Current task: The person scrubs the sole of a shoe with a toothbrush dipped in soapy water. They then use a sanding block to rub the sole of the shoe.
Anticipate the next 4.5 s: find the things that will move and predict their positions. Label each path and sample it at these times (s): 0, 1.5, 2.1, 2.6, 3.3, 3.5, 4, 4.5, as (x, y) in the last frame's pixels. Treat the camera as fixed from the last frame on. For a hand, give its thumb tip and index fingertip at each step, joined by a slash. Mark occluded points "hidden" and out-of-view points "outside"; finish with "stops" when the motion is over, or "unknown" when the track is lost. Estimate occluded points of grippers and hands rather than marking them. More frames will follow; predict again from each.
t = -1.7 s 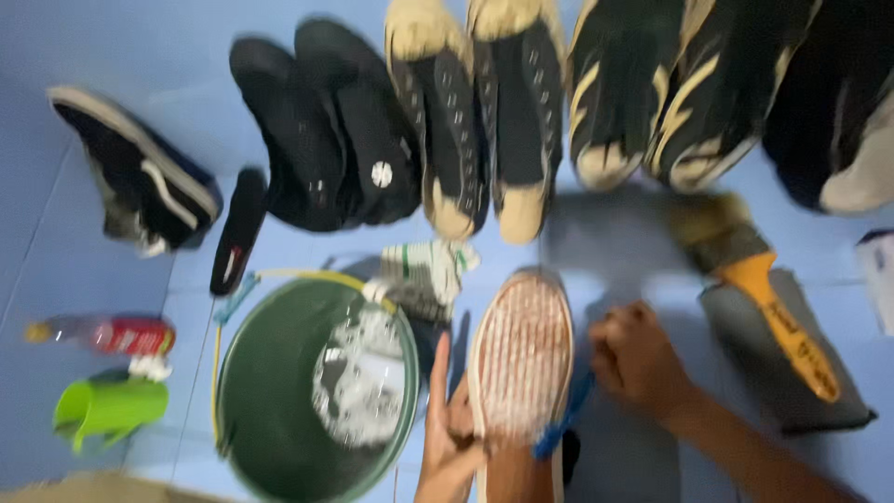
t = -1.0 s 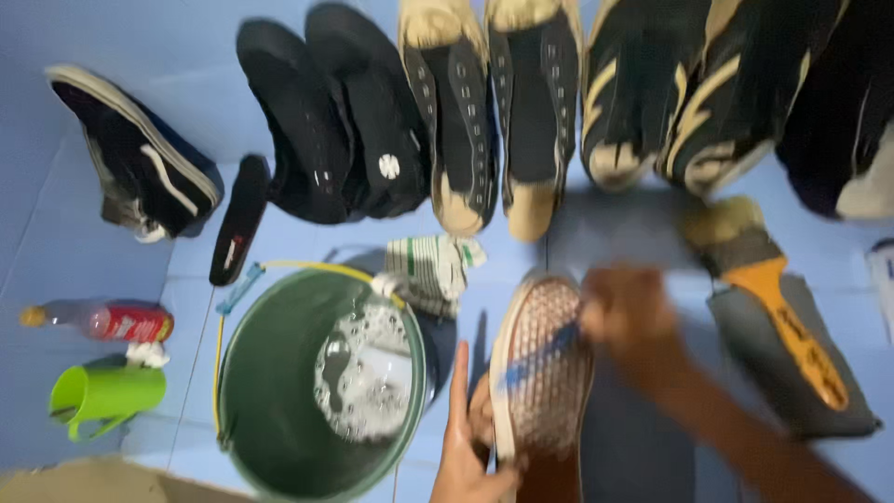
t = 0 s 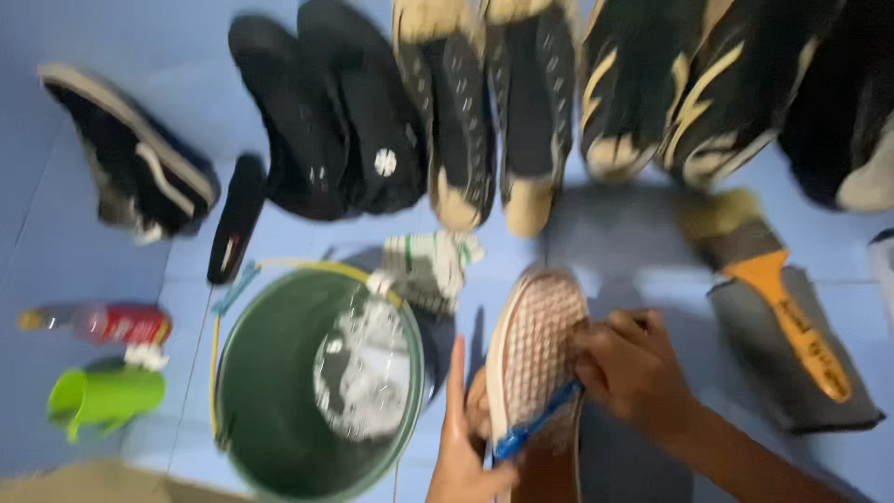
blue toothbrush: (555, 405) (403, 290) (352, 334) (314, 366) (421, 330) (533, 343) (575, 369) (568, 374)
sneaker with brown waffle sole: (538, 395) (522, 378) (522, 378) (522, 378) (522, 378) (522, 378) (537, 386) (538, 385)
right hand: (599, 341)/(592, 330) (456, 318)/(435, 293) (388, 366)/(382, 371) (353, 367)/(332, 363) (438, 339)/(437, 323) (572, 354)/(563, 341) (620, 398)/(616, 388) (623, 400)/(618, 385)

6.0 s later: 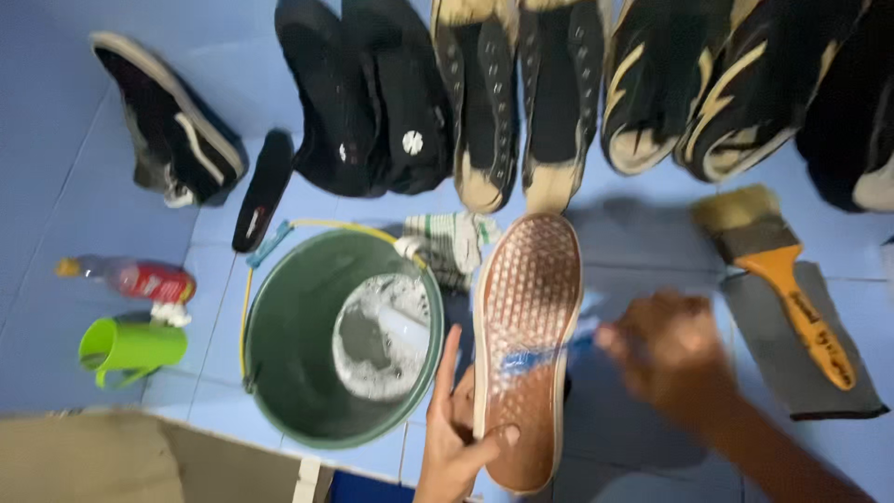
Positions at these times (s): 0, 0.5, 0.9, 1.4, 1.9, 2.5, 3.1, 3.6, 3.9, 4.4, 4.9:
blue toothbrush: (566, 348) (578, 363) (584, 354) (586, 354) (597, 323) (584, 332) (583, 371) (584, 351) (585, 324) (593, 329) (584, 333)
sneaker with brown waffle sole: (525, 352) (527, 350) (526, 344) (527, 356) (523, 350) (526, 355) (536, 338) (530, 354) (526, 348) (537, 340) (531, 345)
left hand: (512, 426)/(450, 342) (515, 419)/(455, 332) (514, 413)/(454, 330) (522, 420)/(457, 335) (515, 422)/(457, 340) (520, 411)/(461, 333) (526, 403)/(468, 323) (521, 407)/(461, 329) (522, 418)/(464, 336) (526, 397)/(473, 329) (514, 389)/(475, 325)
right hand: (603, 348)/(620, 352) (613, 347)/(624, 339) (622, 335)/(638, 336) (606, 324)/(612, 328) (620, 311)/(619, 322) (602, 310)/(609, 300) (608, 305)/(622, 319) (616, 307)/(620, 305) (618, 309)/(616, 315) (614, 314)/(619, 312) (607, 319)/(606, 304)

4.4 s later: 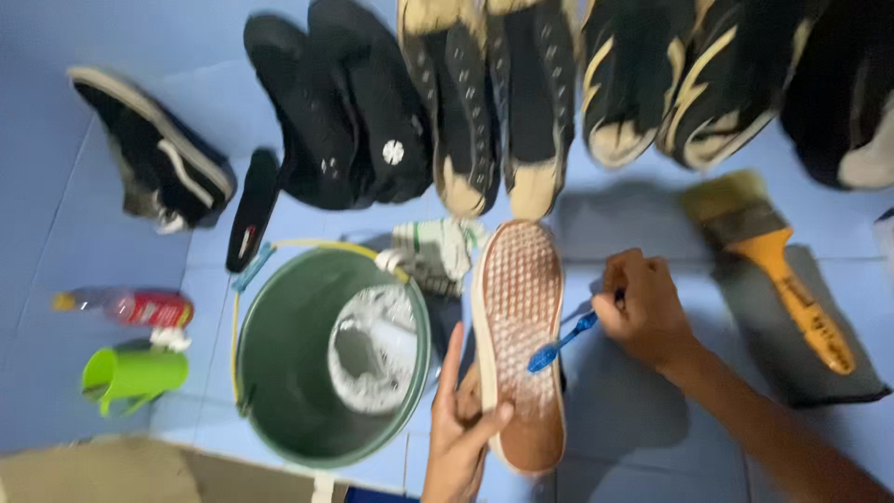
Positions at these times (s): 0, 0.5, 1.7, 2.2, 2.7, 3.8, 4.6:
blue toothbrush: (580, 328) (573, 332) (574, 345) (568, 358) (544, 367) (543, 390) (577, 364)
sneaker with brown waffle sole: (521, 345) (517, 349) (500, 354) (500, 352) (500, 355) (514, 358) (517, 342)
left hand: (509, 407)/(457, 339) (500, 397)/(461, 332) (478, 403)/(460, 329) (480, 413)/(461, 331) (481, 424)/(453, 327) (476, 415)/(476, 343) (446, 386)/(467, 329)
right hand: (600, 312)/(604, 310) (595, 316)/(594, 301) (590, 316)/(590, 319) (586, 328)/(584, 326) (573, 321)/(582, 320) (574, 345)/(579, 346) (605, 341)/(610, 339)

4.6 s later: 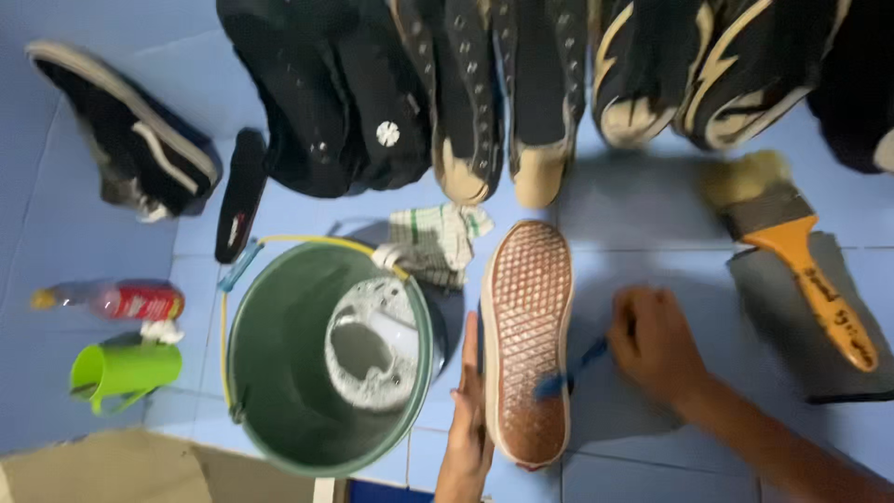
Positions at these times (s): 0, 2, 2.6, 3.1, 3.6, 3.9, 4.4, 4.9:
blue toothbrush: (587, 359) (323, 362) (325, 370) (327, 376) (491, 336) (581, 370) (585, 379) (551, 412)
sneaker with brown waffle sole: (527, 344) (474, 375) (474, 375) (474, 375) (474, 375) (491, 362) (521, 361) (526, 359)
left hand: (451, 395)/(471, 328) (339, 497)/(366, 493) outside/(298, 468) (332, 488)/(362, 481) outside/(420, 451) (529, 463)/(448, 385) (567, 458)/(454, 398) (575, 456)/(461, 394)
right hand: (616, 335)/(622, 333) (382, 352)/(326, 348) (394, 357)/(383, 364) (341, 372)/(357, 369) (531, 348)/(525, 330) (610, 382)/(595, 370) (627, 377)/(623, 383) (579, 384)/(585, 384)

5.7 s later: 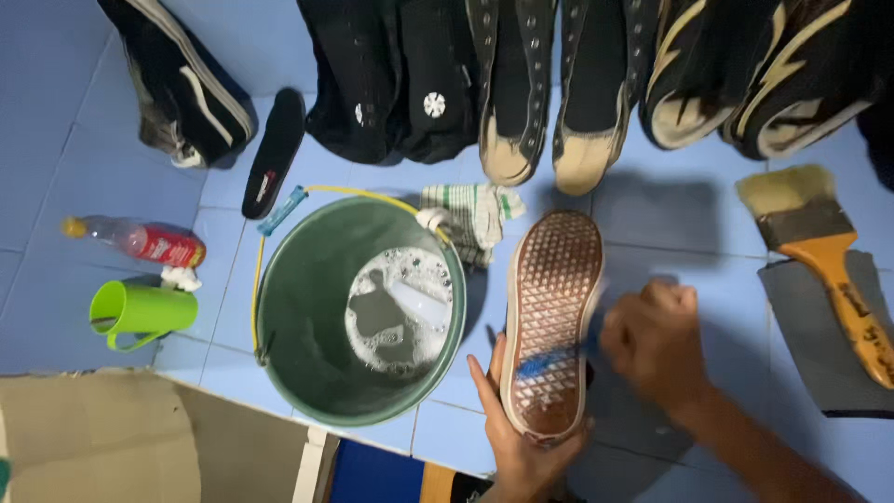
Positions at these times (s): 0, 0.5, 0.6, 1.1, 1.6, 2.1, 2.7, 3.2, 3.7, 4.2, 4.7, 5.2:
blue toothbrush: (576, 351) (557, 385) (571, 350) (573, 336) (586, 394) (614, 364) (587, 375) (565, 356) (543, 374) (580, 377) (623, 343) (609, 320)
left hand: (587, 426)/(467, 363) (597, 419)/(457, 349) (601, 428)/(455, 354) (590, 429)/(464, 367) (590, 416)/(467, 359) (598, 411)/(459, 345) (589, 410)/(462, 360) (582, 417)/(462, 363) (579, 415)/(460, 363) (579, 421)/(459, 372) (574, 410)/(454, 360) (590, 399)/(453, 344)
right hand: (612, 325)/(625, 350) (578, 369)/(591, 352) (624, 330)/(632, 338) (614, 315)/(625, 337) (619, 359)/(635, 374) (647, 332)/(649, 340) (620, 338)/(625, 351) (600, 327)/(607, 328) (569, 337)/(581, 348) (622, 357)/(625, 372) (648, 310)/(660, 339) (640, 297)/(648, 317)

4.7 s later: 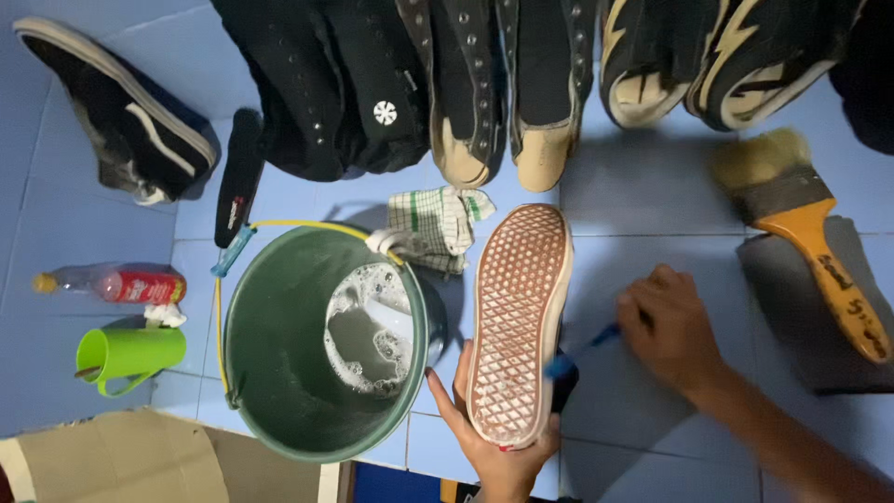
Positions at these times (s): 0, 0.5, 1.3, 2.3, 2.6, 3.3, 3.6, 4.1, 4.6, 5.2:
blue toothbrush: (601, 340) (585, 316) (531, 331) (565, 431) (564, 412) (559, 365) (544, 333) (523, 320) (536, 362) (592, 337)
left hand: (553, 419)/(428, 380) (566, 408)/(424, 365) (559, 436)/(435, 383) (572, 437)/(435, 360) (567, 431)/(444, 380) (561, 401)/(435, 383) (557, 409)/(435, 378) (563, 418)/(435, 389) (557, 424)/(432, 385) (562, 424)/(445, 381)
right hand: (621, 304)/(637, 331) (614, 289)/(625, 308) (563, 313)/(566, 310) (594, 383)/(615, 390) (601, 360)/(620, 379) (596, 324)/(607, 341) (588, 326)/(590, 335) (555, 295)/(571, 313) (587, 346)/(594, 362) (629, 310)/(642, 327)

